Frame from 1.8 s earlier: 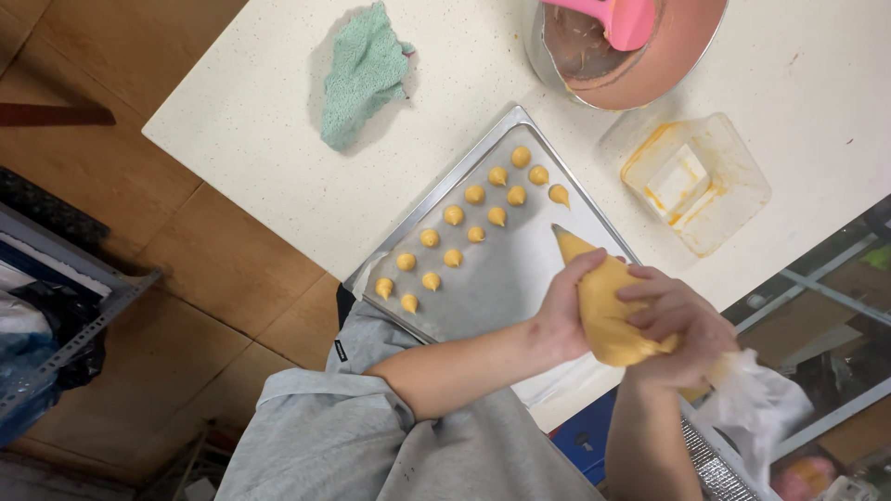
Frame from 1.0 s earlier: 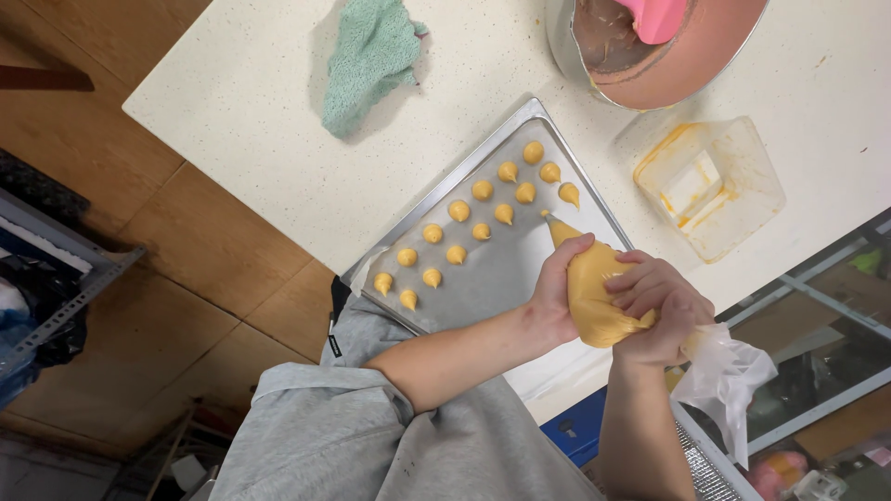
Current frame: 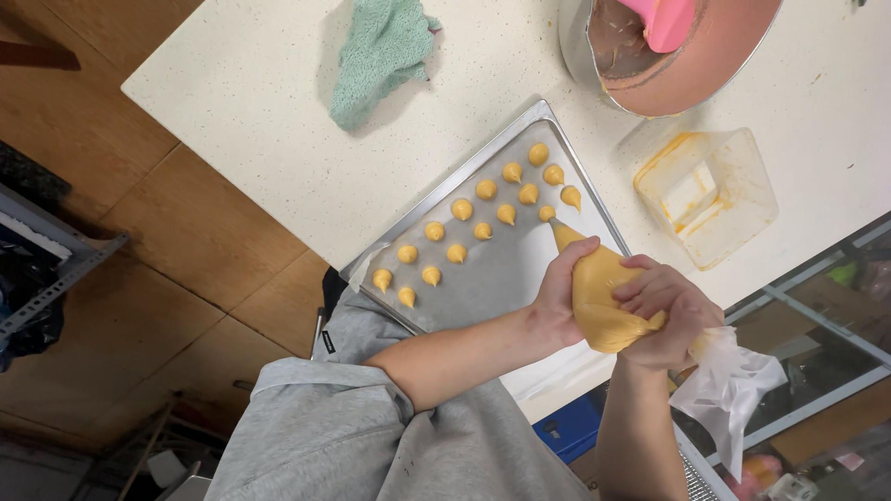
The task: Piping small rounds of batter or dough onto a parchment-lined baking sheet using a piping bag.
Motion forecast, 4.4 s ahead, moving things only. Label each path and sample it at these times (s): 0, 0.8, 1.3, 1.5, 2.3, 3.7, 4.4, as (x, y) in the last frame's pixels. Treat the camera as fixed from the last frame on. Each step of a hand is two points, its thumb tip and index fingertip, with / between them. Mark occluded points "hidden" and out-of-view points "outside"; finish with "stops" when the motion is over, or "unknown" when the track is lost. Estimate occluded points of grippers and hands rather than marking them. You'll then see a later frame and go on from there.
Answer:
piping bag of yellow batter: (606, 298) (638, 334) (592, 304) (589, 301) (589, 301) (615, 334) (566, 304)
left hand: (591, 238)/(631, 261) (613, 260)/(649, 282) (579, 248)/(602, 263) (576, 247)/(599, 259) (574, 245)/(613, 267) (597, 268)/(634, 290) (553, 248)/(592, 267)
right hand: (688, 300)/(638, 315) (745, 359)/(671, 357) (673, 316)/(624, 327) (665, 309)/(620, 323) (663, 301)/(615, 316) (719, 358)/(658, 358) (631, 303)/(591, 321)

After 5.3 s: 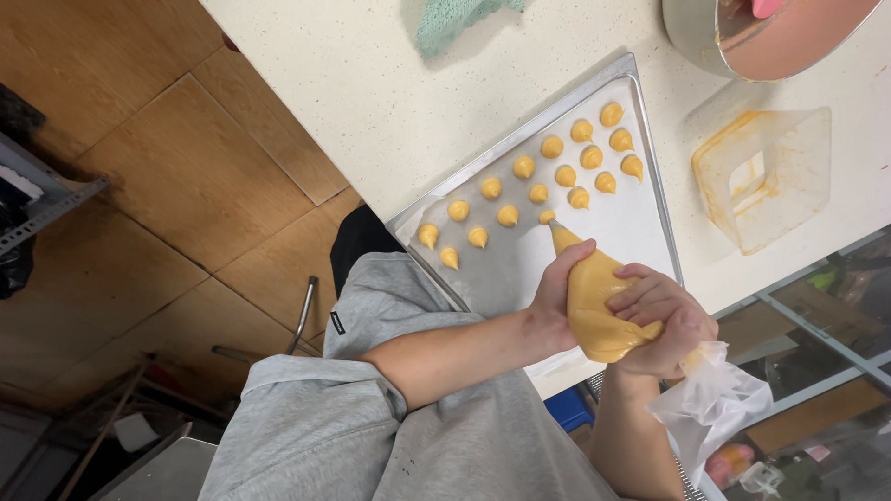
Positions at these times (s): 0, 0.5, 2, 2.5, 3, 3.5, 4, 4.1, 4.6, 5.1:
piping bag of yellow batter: (600, 303) (600, 305) (580, 311) (575, 313) (576, 315) (578, 316) (649, 350) (673, 365) (616, 338) (604, 279)
left hand: (586, 243)/(627, 266) (586, 243)/(629, 268) (572, 251)/(607, 273) (566, 252)/(601, 275) (566, 251)/(603, 275) (566, 250)/(603, 278) (610, 272)/(644, 290) (650, 311)/(657, 297) (637, 332)/(618, 303) (622, 274)/(605, 243)
right hand: (691, 310)/(634, 325) (691, 311)/(635, 325) (663, 322)/(611, 331) (651, 320)/(605, 331) (653, 321)/(608, 331) (654, 321)/(608, 332) (777, 397)/(702, 388) (806, 426)/(737, 418) (660, 338)/(643, 329) (632, 288)/(644, 268)

